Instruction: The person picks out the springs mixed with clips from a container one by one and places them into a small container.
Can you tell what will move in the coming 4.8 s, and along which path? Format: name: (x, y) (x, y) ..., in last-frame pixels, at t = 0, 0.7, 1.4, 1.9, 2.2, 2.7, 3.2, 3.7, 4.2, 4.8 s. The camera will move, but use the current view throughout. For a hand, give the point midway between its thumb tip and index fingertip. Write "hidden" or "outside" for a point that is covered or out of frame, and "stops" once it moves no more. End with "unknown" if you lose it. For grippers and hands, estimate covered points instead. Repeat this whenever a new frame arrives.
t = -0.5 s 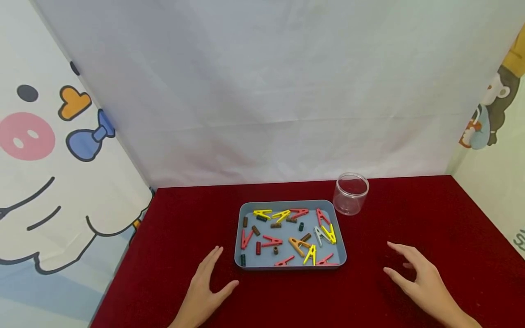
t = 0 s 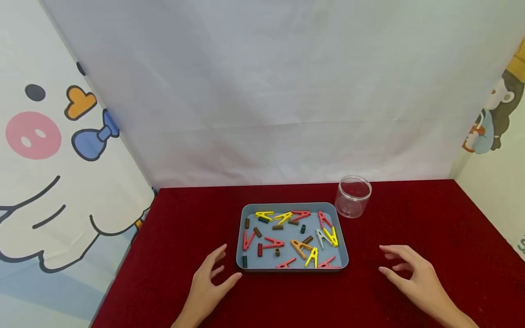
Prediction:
left hand: (232, 252) (239, 248) (244, 243) stops
right hand: (369, 253) (357, 248) (346, 243) (338, 239) (332, 236) (324, 234) (319, 232) (311, 231) (305, 233) (302, 236)

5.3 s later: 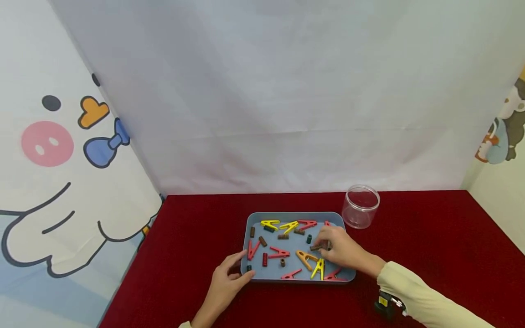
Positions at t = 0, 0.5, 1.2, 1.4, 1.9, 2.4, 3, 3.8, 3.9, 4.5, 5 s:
brown spring: (315, 248) (319, 249) (327, 247) (329, 247) (333, 242) (339, 237) (343, 229) (353, 216) (354, 215) (359, 207) (362, 204)
right hand: (310, 244) (313, 244) (320, 243) (322, 242) (326, 237) (333, 232) (338, 225) (347, 212) (347, 212) (352, 205) (356, 201)

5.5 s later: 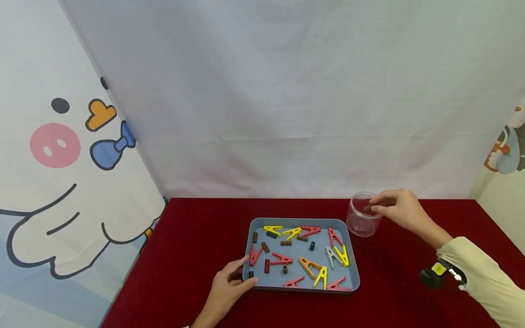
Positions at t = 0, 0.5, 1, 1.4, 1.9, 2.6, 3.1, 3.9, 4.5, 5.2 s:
right hand: (362, 205) (361, 203) (362, 201) (360, 200) (354, 203) (343, 211) (335, 217) (321, 228) (312, 233) (304, 238)

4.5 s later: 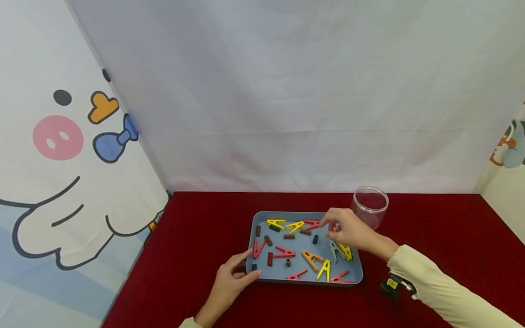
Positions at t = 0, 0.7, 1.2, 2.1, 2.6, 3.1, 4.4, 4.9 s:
dark green spring: (315, 240) (315, 240) (316, 240) (317, 241) (318, 238) (323, 236) (332, 230) (339, 225)
right hand: (315, 227) (307, 233) (307, 235) (313, 236) (315, 235) (319, 232) (329, 226) (335, 222)

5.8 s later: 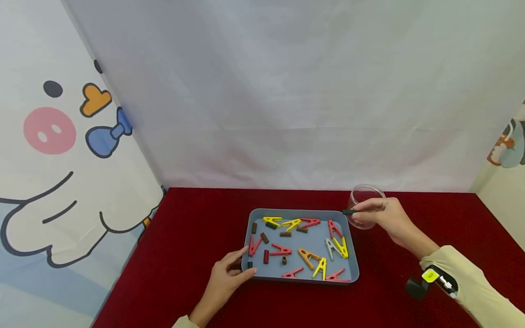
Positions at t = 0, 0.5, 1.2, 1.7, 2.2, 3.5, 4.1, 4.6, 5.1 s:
dark green spring: (348, 212) (356, 203) (365, 198) (367, 198) (368, 199) (359, 222) stops
right hand: (344, 208) (351, 201) (359, 197) (361, 196) (362, 195) (353, 197) (344, 203) (337, 208) (332, 213)

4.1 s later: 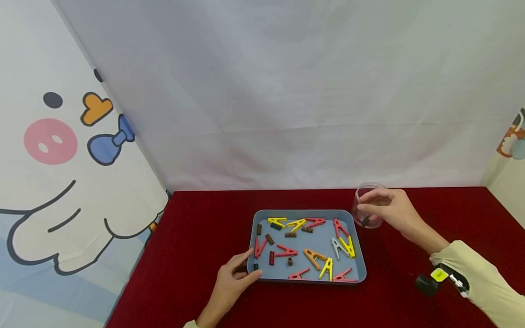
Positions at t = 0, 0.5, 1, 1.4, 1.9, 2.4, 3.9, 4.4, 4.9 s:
right hand: (349, 202) (342, 207) (337, 213) (334, 218) (329, 223) (324, 226) (303, 243) (293, 248) (290, 250)

